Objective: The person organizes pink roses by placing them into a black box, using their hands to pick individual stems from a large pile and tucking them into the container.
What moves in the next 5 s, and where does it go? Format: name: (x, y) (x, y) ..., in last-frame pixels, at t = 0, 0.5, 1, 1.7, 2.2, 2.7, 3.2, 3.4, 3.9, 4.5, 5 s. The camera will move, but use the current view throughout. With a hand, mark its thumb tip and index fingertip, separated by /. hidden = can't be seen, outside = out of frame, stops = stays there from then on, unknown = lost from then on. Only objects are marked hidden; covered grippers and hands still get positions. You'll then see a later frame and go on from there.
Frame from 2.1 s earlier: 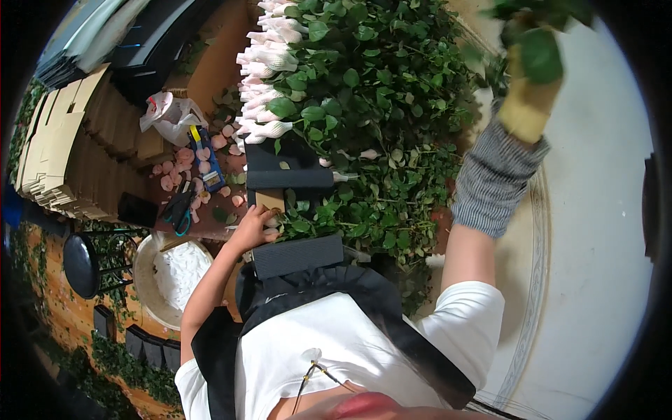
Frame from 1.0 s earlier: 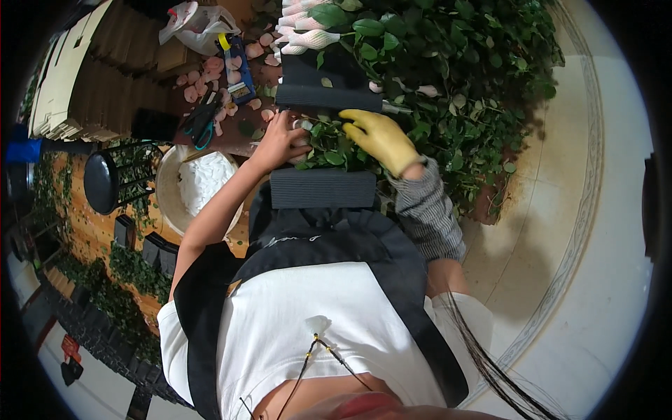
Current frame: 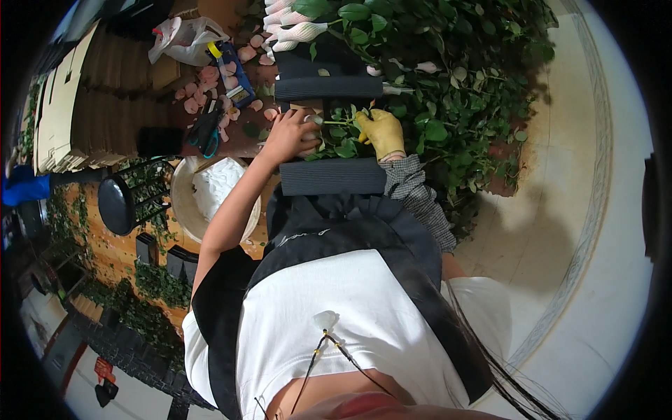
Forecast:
pink rose with leafy stem: (359, 124) (369, 123) (363, 120) (373, 129) (367, 127) stops
left hand: (314, 142)/(315, 129) (315, 140)/(315, 127) (313, 140)/(312, 126) (298, 137)/(301, 124) (298, 155)/(306, 125) (297, 151)/(307, 129) (295, 146)/(303, 127) (298, 150)/(304, 126) (298, 142)/(307, 127) (296, 147)/(302, 134) (295, 141)/(302, 128)
right hand: (358, 115)/(361, 125) (459, 110)/(448, 110) (397, 131)/(400, 125) (382, 133)/(383, 126) (387, 144)/(383, 125) (395, 145)/(391, 123) outside outside outside outside outside

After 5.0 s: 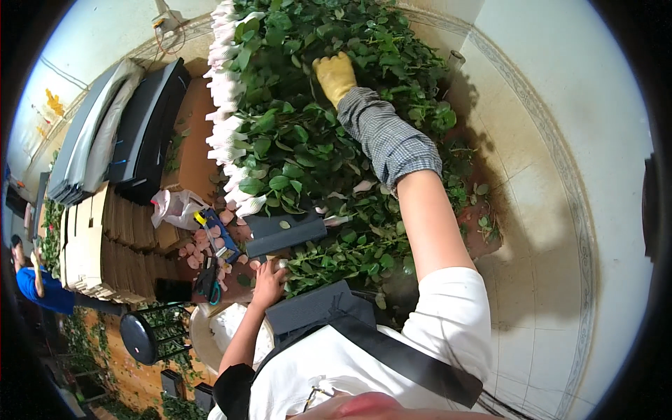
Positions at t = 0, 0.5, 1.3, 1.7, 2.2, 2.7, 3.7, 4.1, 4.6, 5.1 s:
bunch of leafy roses in net sleeves: (310, 157) (316, 192) (317, 193) (311, 160) (301, 61) hidden hidden hidden hidden hidden
pink rose with leafy stem: hidden hidden hidden hidden hidden hidden hidden (306, 103) (326, 214) (336, 257)
left hand: (282, 282)/(284, 270) (285, 281)/(286, 269) (280, 282)/(282, 269) (290, 279)/(289, 269) (293, 281)/(290, 271) (289, 284)/(287, 273) (292, 283)/(289, 273) (294, 279)/(290, 269) (296, 275)/(283, 256) (284, 280)/(283, 260)
right hand: (322, 69)/(321, 67) (332, 105)/(323, 86) (349, 167)/(332, 148) (352, 136)/(350, 137) (328, 22)/(320, 1) (326, 93)/(324, 69) (316, 38)/(315, 36) (343, 104)/(342, 84) (393, 192)/(371, 182) (374, 245)/(371, 243)

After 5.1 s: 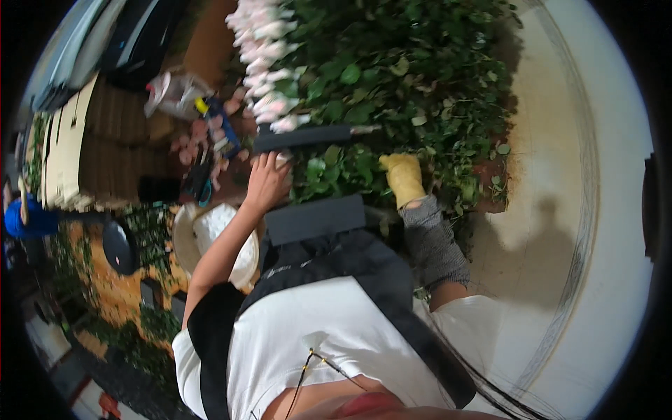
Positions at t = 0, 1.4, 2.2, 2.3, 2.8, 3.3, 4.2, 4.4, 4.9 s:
pink rose with leafy stem: hidden outside (345, 153) (348, 155) (326, 159) stops
white mesh bud sleeve: hidden hidden hidden hidden (278, 194) (293, 193) (309, 195) stops
white mesh bud sleeve: hidden outside (281, 152) (286, 153) (282, 168) stops
left hand: (285, 183)/(288, 161) (294, 187)/(289, 162) (304, 182)/(299, 159) (304, 182)/(300, 159) (266, 187)/(272, 191) (298, 200)/(289, 200) (257, 176)/(253, 190) (300, 191)/(290, 193) (279, 191)/(277, 191)
right hand: (389, 164)/(386, 162) (448, 27)/(445, 15) (388, 164)/(389, 158) (386, 162)/(384, 156) (301, 198)/(283, 183) (317, 196)/(319, 190) (323, 196)/(328, 188) stops

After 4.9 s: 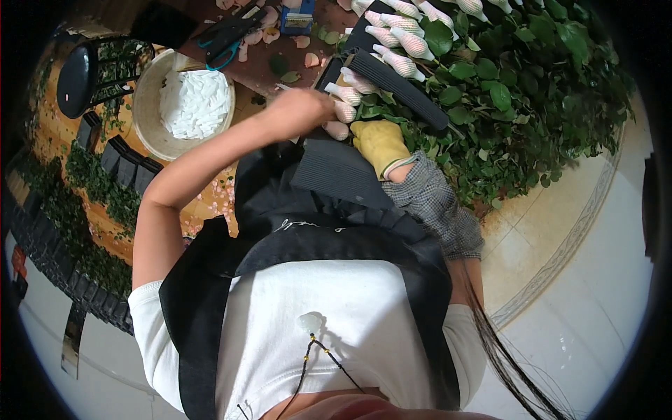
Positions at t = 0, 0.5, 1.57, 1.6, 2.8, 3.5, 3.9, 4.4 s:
left hand: (317, 110)/(314, 108) (323, 131)/(323, 120) (313, 104)/(298, 95) (304, 97)/(288, 89) (318, 71)/(319, 71) (360, 89)/(354, 81) (291, 61)/(290, 67) (316, 82)/(313, 80)
right hand: (355, 139)/(360, 133) (352, 141)/(361, 136) (354, 129)/(366, 124) (354, 129)/(366, 124) (363, 89)/(371, 81) (376, 104)/(388, 101) (382, 105)/(392, 105) (388, 102)/(398, 108)

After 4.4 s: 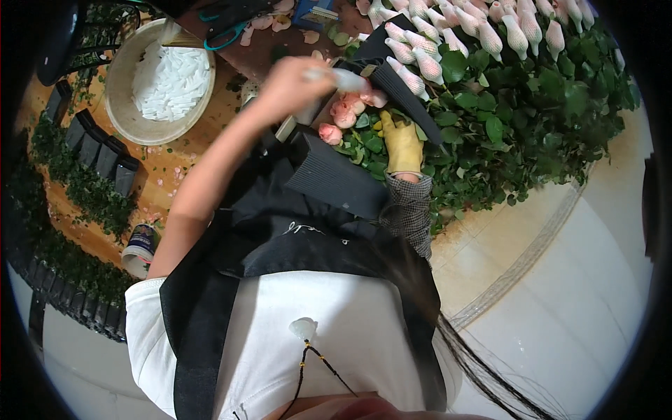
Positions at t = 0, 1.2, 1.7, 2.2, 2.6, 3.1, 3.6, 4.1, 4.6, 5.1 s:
left hand: (320, 82)/(315, 79) (358, 126)/(369, 106) (350, 116)/(357, 103) (288, 83)/(287, 73) (181, 168)/(175, 166) (226, 104)/(216, 109) (263, 94)/(253, 99) (267, 88)/(260, 90) (274, 90)/(265, 90) (302, 97)/(293, 96)
right hand: (380, 112)/(387, 118) (365, 129)/(369, 118) (354, 117)/(359, 113) (363, 128)/(368, 106) (509, 155)/(522, 135) (565, 112)/(578, 105) (579, 105)/(587, 101) (604, 135)/(616, 134) (561, 132)/(576, 129) (557, 113)/(569, 111)

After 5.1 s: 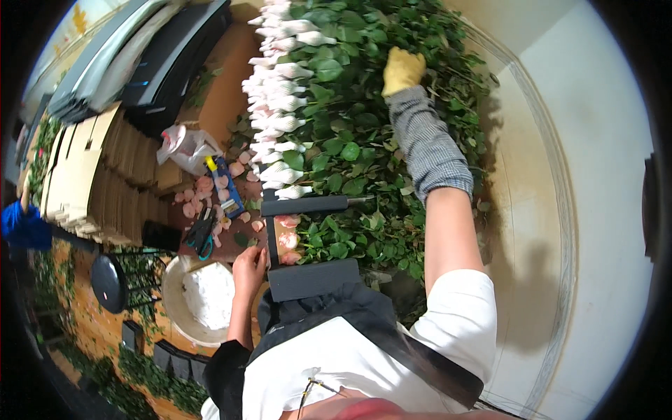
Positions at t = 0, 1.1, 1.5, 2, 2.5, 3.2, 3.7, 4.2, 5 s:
pink rose with leafy stem: (373, 50) (330, 223) (328, 241) (338, 235) (351, 232) (322, 239) (322, 249) (319, 246) (315, 249)
white mesh bud sleeve: (313, 38) (281, 208) (211, 234) hidden hidden hidden hidden hidden hidden
left hand: (263, 251)/(260, 255) (278, 226)/(282, 216) (208, 258)/(208, 263) (286, 259)/(280, 236) (307, 249)/(295, 227) (271, 241)/(272, 237) (299, 251)/(285, 229) (271, 246)/(273, 240) (294, 261)/(296, 248)
right hand: (390, 71)/(393, 56) (361, 243)/(347, 228) (372, 247)/(356, 234) (380, 248)/(368, 235) (384, 247)/(375, 237) (346, 245)/(334, 226) (311, 235)/(313, 230) (310, 254)/(305, 234) (307, 249)/(302, 230)

